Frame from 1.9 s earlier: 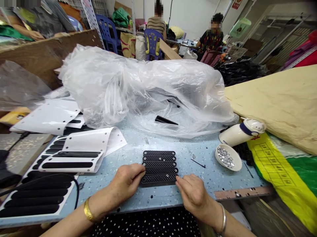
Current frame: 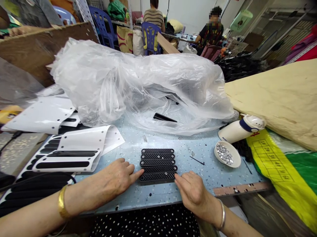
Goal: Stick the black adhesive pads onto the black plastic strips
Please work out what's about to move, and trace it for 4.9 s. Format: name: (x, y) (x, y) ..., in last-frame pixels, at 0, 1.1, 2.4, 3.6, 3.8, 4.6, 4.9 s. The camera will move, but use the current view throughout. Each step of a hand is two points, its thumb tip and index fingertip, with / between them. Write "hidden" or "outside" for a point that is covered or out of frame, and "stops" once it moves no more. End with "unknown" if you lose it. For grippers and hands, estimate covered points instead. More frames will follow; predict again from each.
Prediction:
white backing sheet of black pads: (77, 150) (77, 150) (77, 150) (77, 150) (77, 150) (98, 155) (94, 167)
black adhesive pad: (63, 165) (63, 165) (63, 165) (63, 165) (63, 165) (98, 176) (80, 187)
right hand: (180, 181)/(174, 181) (179, 177)/(174, 181) (175, 172)/(171, 174) unknown

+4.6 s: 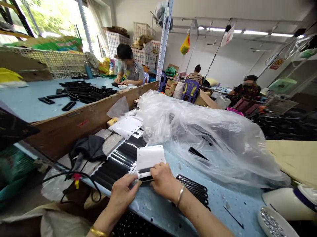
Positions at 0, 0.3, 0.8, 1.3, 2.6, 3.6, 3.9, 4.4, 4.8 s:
white backing sheet of black pads: (150, 161) (151, 168) (153, 185) (142, 192) (150, 174) (158, 159) stops
black plastic strip: (189, 209) (189, 209) (189, 209) (189, 209) (189, 209) (189, 209) (189, 209) (189, 209) (188, 217)
black adhesive pad: (146, 178) (140, 179) (150, 199) (141, 187) (185, 164) (186, 211) (190, 217) (208, 209) (204, 212)
black adhesive pad: hidden hidden (153, 187) (143, 177) (152, 166) hidden hidden hidden hidden
left hand: (139, 180)/(140, 180) (133, 184)/(133, 175) (140, 184)/(137, 186) (141, 177)/(140, 180) (138, 169)/(137, 166) (168, 195)/(164, 192) (187, 210)/(182, 219) (175, 203)/(175, 192) (177, 206)/(181, 202)
right hand: (153, 182)/(152, 179) (146, 183)/(144, 178) (153, 167)/(149, 169) (144, 191)/(142, 183) (185, 159)/(182, 164) (195, 217)/(190, 211) (202, 227)/(196, 217) (219, 223)/(213, 212) (216, 222)/(208, 215)

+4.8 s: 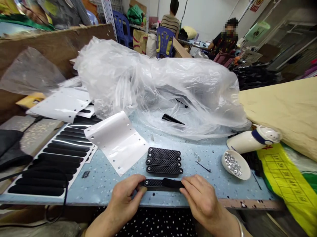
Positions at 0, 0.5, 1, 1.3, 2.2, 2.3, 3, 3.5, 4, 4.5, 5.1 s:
black plastic strip: (161, 185) (159, 186) (157, 187) (156, 188) (155, 186) (155, 186) (155, 186) (154, 185) (155, 186) (155, 186) (163, 183)
black adhesive pad: (172, 183) (158, 183) (155, 184) (155, 184) (155, 183) (155, 183) (155, 183) (154, 182) (155, 183) (156, 183) (163, 180)
left hand: (144, 186)/(148, 180) (143, 186)/(148, 180) (143, 186)/(147, 180) (143, 186)/(147, 180) (142, 185)/(146, 177) (142, 185)/(145, 177) (143, 184)/(145, 175) (144, 185)/(150, 183) (143, 185)/(150, 183) (144, 184)/(150, 184) (157, 191)/(165, 190)
right hand: (184, 188)/(177, 184) (169, 186)/(164, 182) (166, 187)/(161, 182) (165, 185)/(160, 182) (164, 188)/(160, 185) (164, 187)/(160, 184) (164, 188)/(160, 185) (164, 186)/(160, 184) (165, 187)/(160, 184) (170, 187)/(162, 181) (186, 192)/(182, 183)

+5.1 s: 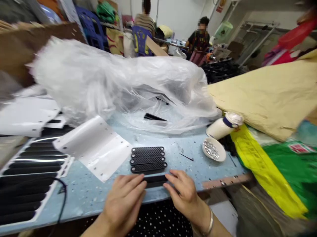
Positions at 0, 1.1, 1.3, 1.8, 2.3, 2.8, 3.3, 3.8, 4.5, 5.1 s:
white backing sheet of black pads: (94, 147) (94, 147) (94, 147) (94, 147) (91, 155) (92, 179) (87, 195) (85, 195) (85, 193) (82, 165)
black plastic strip: (151, 182) (161, 183) (161, 183) (150, 186) stops
black adhesive pad: (151, 180) (162, 181) (162, 181) (150, 184) stops
black adhesive pad: hidden hidden hidden hidden hidden (87, 184) (78, 208) (78, 206) (76, 190) (149, 165)
left hand: (143, 191)/(151, 188) (160, 184)/(167, 180) (159, 184)/(167, 180) (148, 188)/(155, 180) (59, 156)/(72, 154) (48, 218)/(67, 203) (62, 222)/(77, 215) (63, 216)/(78, 203) (77, 204)/(86, 200) (60, 181)/(56, 170)
right hand: (174, 186)/(169, 178) (169, 184)/(165, 178) (170, 184)/(165, 178) (176, 186)/(172, 176) (128, 169)/(117, 161) (102, 196)/(90, 194) (70, 217)/(76, 199) (77, 213)/(74, 196) (78, 192)/(68, 196) (144, 167)/(141, 163)

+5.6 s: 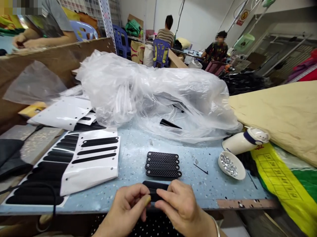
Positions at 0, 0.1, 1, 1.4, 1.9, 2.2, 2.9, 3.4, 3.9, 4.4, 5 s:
black plastic strip: (163, 174) (163, 174) (163, 174) (161, 171) (160, 174) (159, 174) stops
black adhesive pad: (155, 196) (157, 193) (181, 174) (168, 170) (167, 172) (160, 171) (156, 171) stops
left hand: (154, 197)/(152, 203) (155, 190)/(152, 201) (148, 186)/(147, 177) (148, 170)/(149, 168) (144, 174)/(146, 168) (142, 172)/(146, 166) (142, 173)/(145, 168) (143, 173)/(147, 168) (144, 173)/(149, 169) (144, 172)/(148, 170) (143, 173)/(147, 171)
right hand: (159, 201)/(155, 193) (164, 201)/(160, 188) (187, 180)/(184, 176) (179, 174)/(176, 169) (179, 176)/(175, 171) (172, 174)/(168, 169) (169, 173)/(164, 171) (168, 173)/(163, 170) (167, 172)/(164, 171) (169, 173)/(164, 170) (169, 174)/(165, 171)

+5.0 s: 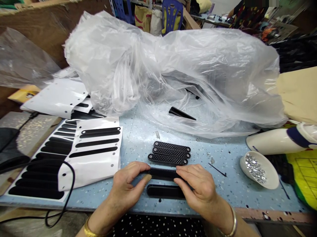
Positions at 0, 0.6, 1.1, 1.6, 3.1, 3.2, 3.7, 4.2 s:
black plastic strip: (163, 176) (162, 175) (163, 174) (164, 174) (163, 176) (163, 177) (155, 179) (149, 186)
black adhesive pad: (163, 173) (162, 173) (164, 172) (164, 172) (163, 174) (163, 174) (155, 175) (148, 184)
left hand: (148, 174)/(151, 171) (148, 174)/(151, 170) (149, 174)/(156, 172) (149, 173)/(155, 172) (147, 175)/(154, 169) (148, 175)/(154, 170) (145, 179)/(151, 172) (146, 189)/(149, 177)
right hand: (179, 177)/(174, 174) (178, 175)/(173, 173) (175, 175)/(172, 172) (178, 176)/(172, 171) (179, 177)/(172, 171) (178, 179)/(173, 170) (158, 182)/(155, 175) (155, 188)/(151, 187)

